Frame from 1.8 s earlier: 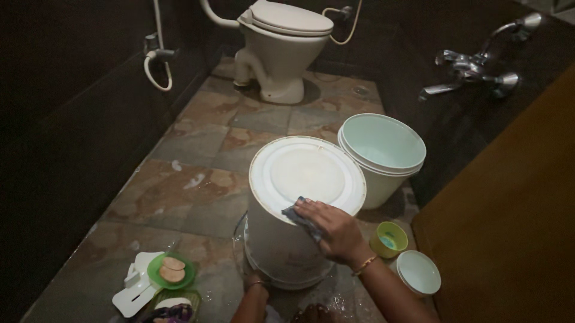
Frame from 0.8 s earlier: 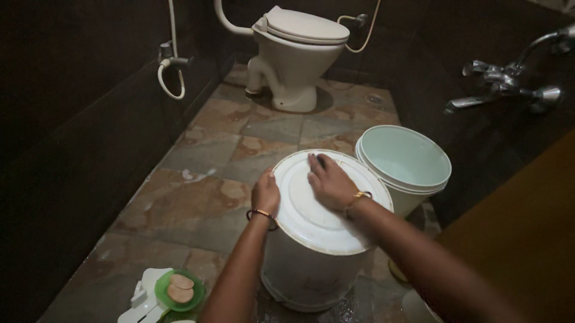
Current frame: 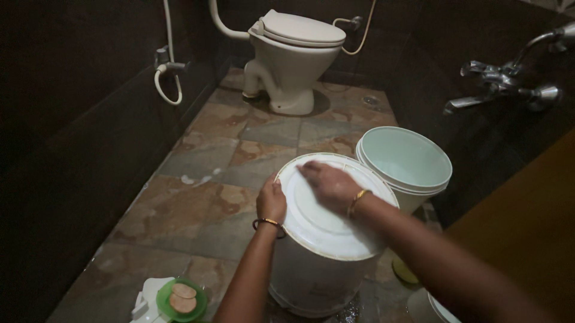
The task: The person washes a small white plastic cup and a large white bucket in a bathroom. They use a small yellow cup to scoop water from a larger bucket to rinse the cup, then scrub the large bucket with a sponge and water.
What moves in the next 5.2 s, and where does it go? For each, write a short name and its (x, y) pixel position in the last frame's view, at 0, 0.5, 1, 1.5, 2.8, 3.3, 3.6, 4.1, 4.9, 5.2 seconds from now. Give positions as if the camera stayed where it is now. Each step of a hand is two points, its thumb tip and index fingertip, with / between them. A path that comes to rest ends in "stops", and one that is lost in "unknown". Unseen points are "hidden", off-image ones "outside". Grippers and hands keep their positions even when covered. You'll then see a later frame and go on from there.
large white bucket: (328, 233) (330, 235) (330, 235) (330, 235) (330, 232) (334, 231) (338, 227) (336, 227) (320, 236) (323, 233)
dark scrub sponge: (307, 170) (326, 221) (310, 202) (385, 228) (345, 234) (293, 181) (313, 158) (306, 165) (277, 172) (304, 155)
left hand: (278, 180)/(277, 173) (290, 179)/(280, 171) (290, 181)/(280, 171) (291, 183)/(281, 172) (283, 177)/(283, 169) (285, 182)/(283, 175) (291, 190)/(284, 175) (288, 191)/(283, 176) (281, 194)/(267, 179) (283, 191)/(268, 176)
right hand: (310, 184)/(298, 170) (335, 248)/(316, 227) (308, 235)/(300, 207) (386, 262)/(376, 229) (356, 275)/(334, 240) (300, 202)/(284, 187) (314, 177)/(303, 162) (308, 183)/(297, 165) (287, 187)/(270, 175) (301, 178)/(297, 165)

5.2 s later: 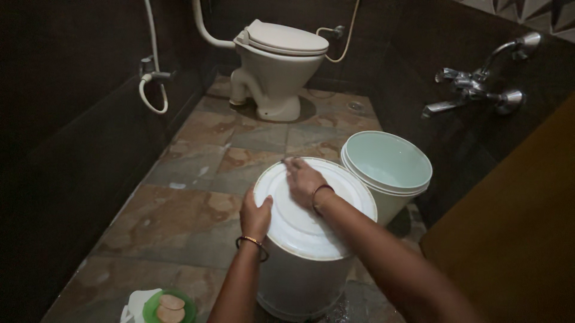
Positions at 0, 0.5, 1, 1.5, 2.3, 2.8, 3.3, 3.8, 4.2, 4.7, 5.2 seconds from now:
large white bucket: (310, 238) (313, 240) (312, 241) (309, 239) (313, 238) (312, 238) (313, 236) (314, 240) (301, 232) (303, 240) (307, 219)
dark scrub sponge: (289, 162) (303, 168) (347, 179) (344, 179) (283, 194) (326, 207) (309, 168) (356, 232) (374, 229) (400, 266) hidden
left hand: (270, 197)/(255, 184) (272, 197)/(254, 186) (273, 198)/(260, 182) (269, 198)/(255, 185) (256, 194)/(257, 185) (255, 194)/(255, 187) (257, 193)/(257, 187) (257, 197)/(256, 191) (247, 264)/(253, 269) (238, 280)/(246, 281) (238, 238)/(249, 240)
right hand: (287, 184)/(283, 172) (307, 176)/(304, 161) (344, 193)/(348, 175) (338, 199)/(342, 174) (289, 212)/(277, 196) (320, 236)/(316, 204) (307, 187)/(302, 171) (346, 263)/(351, 226) (377, 240)/(368, 226) (393, 269)/(401, 260) (382, 283)/(386, 280)

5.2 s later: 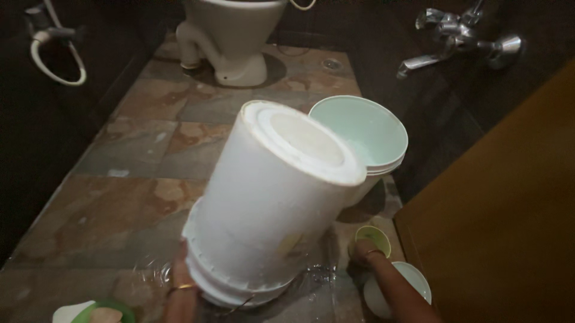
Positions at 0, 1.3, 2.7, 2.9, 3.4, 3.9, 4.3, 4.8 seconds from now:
large white bucket: (268, 205) (257, 243) (229, 262) (233, 246) (236, 246) (236, 250) (224, 269) (228, 264)
dark scrub sponge: hidden (278, 198) (236, 216) (252, 192) (241, 192) (236, 202) (221, 248) (244, 224)
left hand: (183, 235)/(200, 233) (252, 148)/(248, 136) (224, 156)/(209, 162) (218, 164)/(209, 169) (204, 163)/(187, 177) (195, 170)/(182, 187) (224, 176)/(200, 174) (234, 177)/(211, 172)
right hand: (353, 262)/(357, 258) (277, 214)/(279, 188) (250, 244)/(244, 212) (265, 218)/(257, 189) (250, 219)/(243, 189) (247, 225)/(237, 198) (242, 259)/(232, 232) (254, 246)/(246, 215)

